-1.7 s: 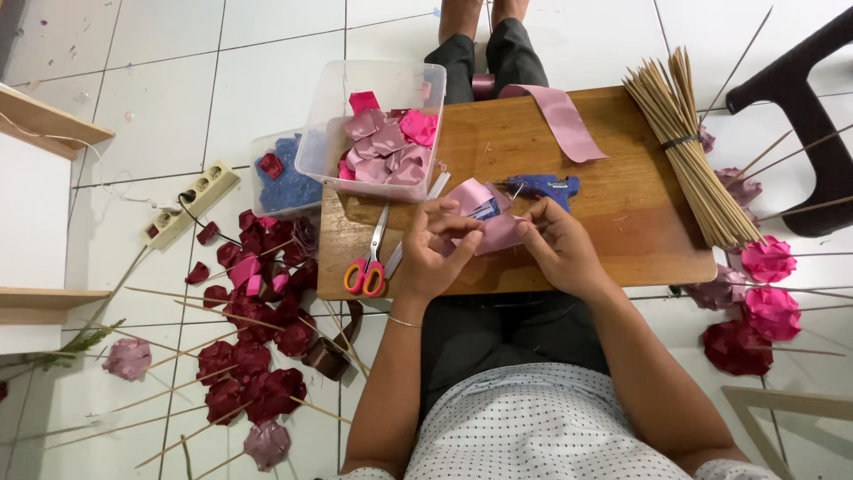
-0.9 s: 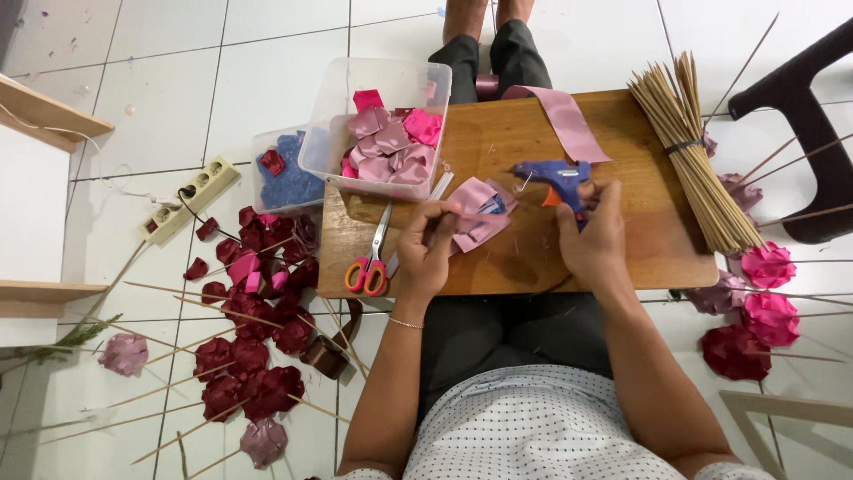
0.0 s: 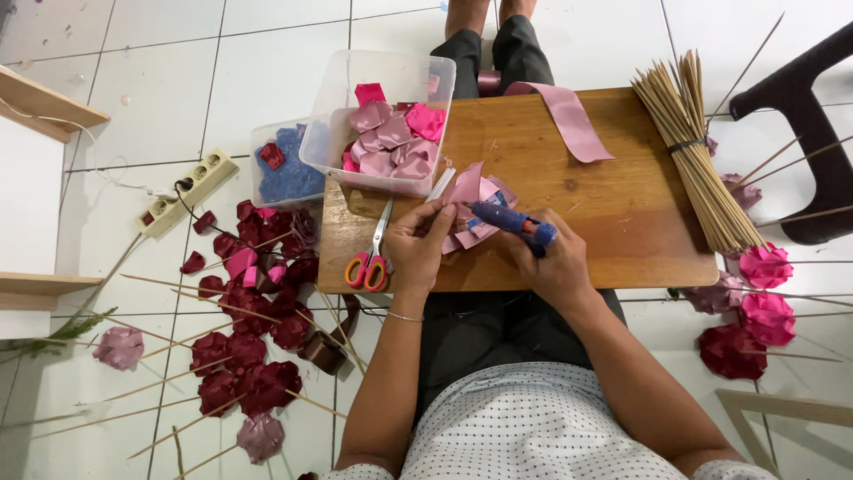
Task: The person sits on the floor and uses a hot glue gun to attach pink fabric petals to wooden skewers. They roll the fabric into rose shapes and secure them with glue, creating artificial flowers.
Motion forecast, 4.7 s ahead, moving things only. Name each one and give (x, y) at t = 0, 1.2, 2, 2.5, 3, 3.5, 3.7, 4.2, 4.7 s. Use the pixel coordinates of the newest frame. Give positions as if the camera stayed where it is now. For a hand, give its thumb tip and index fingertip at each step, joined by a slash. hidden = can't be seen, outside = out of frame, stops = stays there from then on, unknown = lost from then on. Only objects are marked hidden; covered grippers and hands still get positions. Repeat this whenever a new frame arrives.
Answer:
blue hot glue gun: (517, 223) (538, 208) (555, 186) stops
dusty pink satin petal: (461, 191) (471, 196) (468, 194) (499, 203) (511, 209) (520, 210) (515, 208) (507, 211) (513, 231)
left hand: (452, 209)/(447, 201) (456, 212)/(451, 205) (445, 209)/(440, 201) (480, 217)/(474, 213) (500, 229)/(489, 224) (502, 232)/(494, 226) (524, 245)/(501, 221) (498, 227)/(481, 212) (490, 229)/(470, 198)
right hand: (503, 232)/(522, 230) (529, 214)/(541, 219) (550, 205)/(560, 221) (533, 214)/(547, 193) (514, 228)/(522, 225) (514, 229)/(522, 234) (515, 227)/(523, 235) (511, 231)/(514, 234) (531, 220)/(532, 224)

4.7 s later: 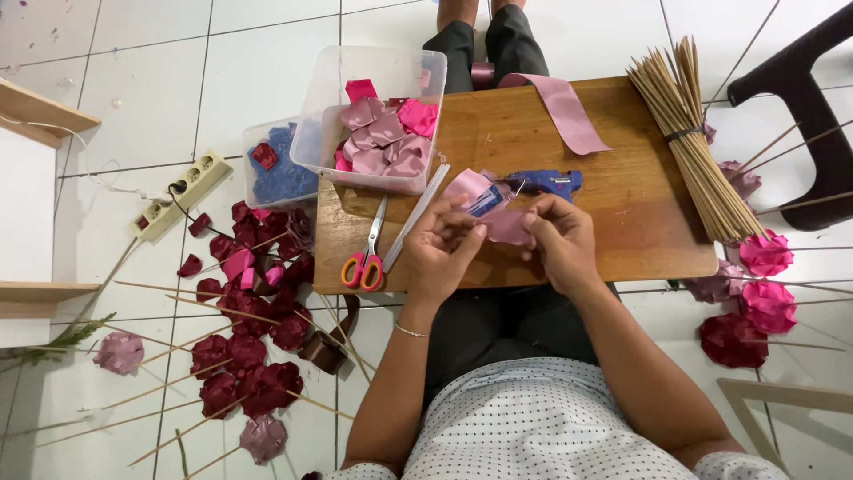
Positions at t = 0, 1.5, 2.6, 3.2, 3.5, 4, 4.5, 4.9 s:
left hand: (484, 226)/(463, 195) (493, 222)/(470, 196) (489, 230)/(449, 202) (487, 235)/(449, 194) (488, 231)/(455, 185) (487, 228)/(455, 188) (483, 228)/(495, 229) (466, 222)/(457, 203)
right hand: (526, 215)/(527, 219) (494, 224)/(502, 227) (491, 235)/(496, 241) (493, 242)/(496, 245) (490, 244)/(495, 246) (494, 236)/(500, 242) (517, 217)/(510, 196) (511, 226)/(523, 201)

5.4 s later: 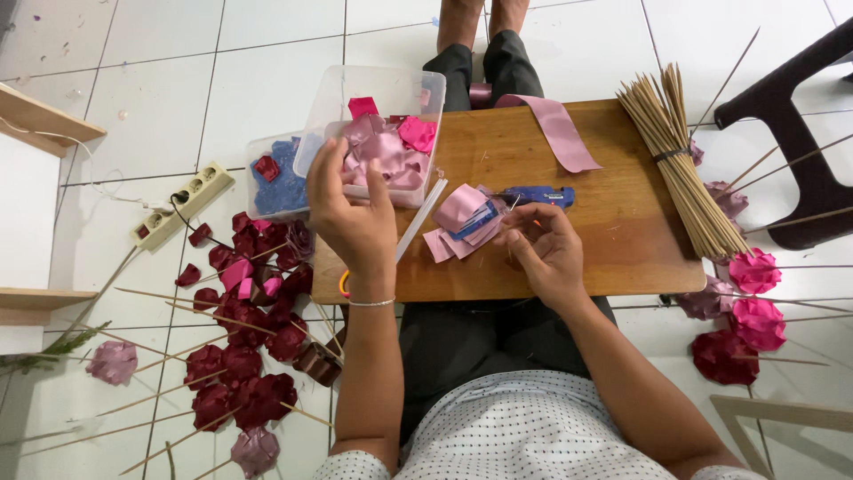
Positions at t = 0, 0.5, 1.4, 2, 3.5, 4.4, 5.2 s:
blue hot glue gun: (544, 197) (545, 200) (528, 196) (508, 204) (532, 199) (511, 222) (514, 217)
dusty pink satin petal: (460, 207) (464, 205) (467, 230) (448, 224) (472, 231) (429, 210) (427, 212)
left hand: (369, 159)/(343, 143) (458, 222)/(462, 198) (463, 226)/(459, 220) (436, 227)/(430, 224) (490, 240)/(480, 225) (437, 214)/(435, 212) (435, 216)/(430, 214)
right hand: (513, 231)/(521, 208) (545, 238)/(571, 213) (513, 213)/(504, 209) (497, 222)/(500, 212) (500, 243)/(512, 216) (509, 239)/(516, 247) (510, 232)/(517, 245)

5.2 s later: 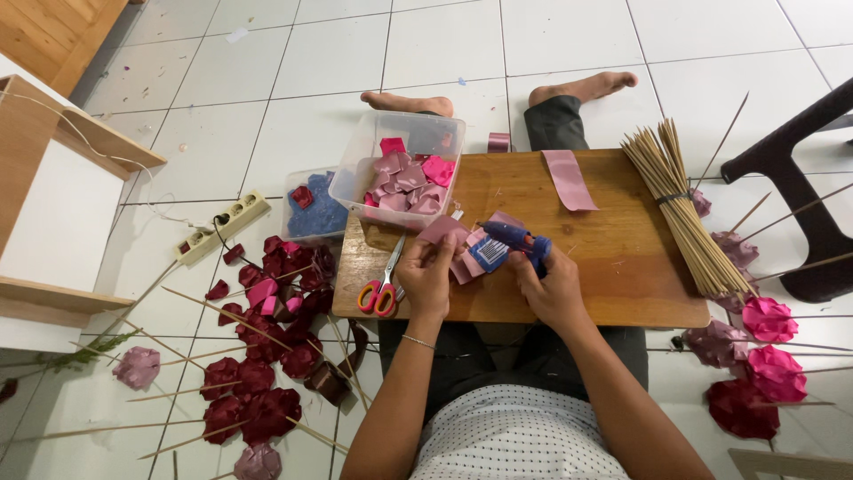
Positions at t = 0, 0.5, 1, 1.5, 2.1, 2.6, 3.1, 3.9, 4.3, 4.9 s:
blue hot glue gun: (521, 241) (554, 230) (564, 228) (547, 236) (534, 242) (527, 243) (527, 233) (562, 223) stops
dusty pink satin petal: (444, 235) (466, 250) (498, 285) (504, 289) (475, 256) (471, 255) (470, 251) (477, 241) (484, 240) (478, 251)
left hand: (451, 237)/(447, 235) (452, 236)/(449, 226) (509, 273)/(498, 243) (511, 280)/(499, 239) (465, 240)/(459, 228) (460, 237)/(454, 228) (458, 238)/(452, 229) (463, 241)/(453, 238) (467, 243)/(459, 241) (467, 249)/(460, 249)
right hand: (517, 255)/(523, 267) (554, 241)/(534, 251) (522, 260)/(541, 234) (511, 269)/(528, 243) (527, 255)/(520, 259) (516, 255)/(527, 272) (523, 246)/(524, 265) (515, 235)/(521, 222) (505, 240)/(508, 235) (503, 250)/(502, 249)

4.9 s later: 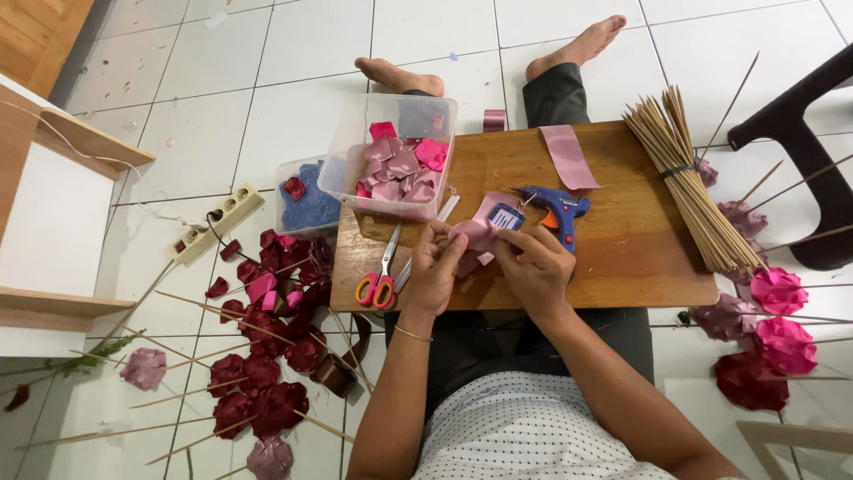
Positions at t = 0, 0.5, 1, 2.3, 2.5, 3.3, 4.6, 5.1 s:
dusty pink satin petal: (473, 236) (469, 234) (470, 233) (492, 234) (494, 234) (487, 235) (491, 224) (473, 234)
left hand: (462, 234)/(454, 235) (451, 235)/(443, 233) (455, 234)/(448, 233) (477, 233)/(443, 221) (476, 233)/(459, 220) (476, 236)/(457, 216) (472, 234)/(464, 219) (465, 232)/(467, 223)
right hand: (499, 233)/(497, 233) (498, 238)/(488, 232) (526, 218)/(521, 211) (516, 223)/(513, 224) (514, 220)/(512, 221) (509, 226)/(506, 225) (555, 212)/(564, 207) (566, 234)/(576, 212)

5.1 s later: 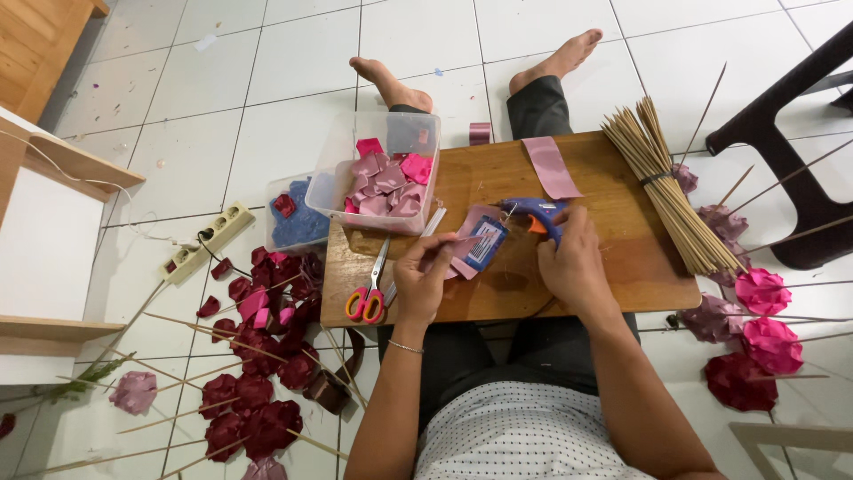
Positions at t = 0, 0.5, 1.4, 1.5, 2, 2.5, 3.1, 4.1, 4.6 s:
blue hot glue gun: (540, 212) (540, 221) (497, 243) (498, 241) (508, 235) (516, 233) (517, 226) (525, 219) (525, 219)
dusty pink satin petal: (460, 247) (453, 231) (447, 223) (444, 222) (437, 222) (454, 236) (448, 226) (451, 226) (459, 237)
left hand: (451, 245)/(453, 236) (443, 239)/(438, 232) (435, 238)/(430, 231) (433, 237)/(428, 231) (425, 237)/(419, 232) (442, 240)/(437, 233) (434, 241)/(428, 233) (442, 242)/(438, 236) (450, 252)/(444, 248)
right hand: (551, 244)/(560, 222) (549, 235)/(524, 237) (495, 255)/(504, 248) (496, 255)/(505, 247) (504, 250)/(515, 251) (513, 248)/(524, 256) (510, 235)/(524, 248) (459, 250)/(451, 248) (461, 246)/(470, 240)

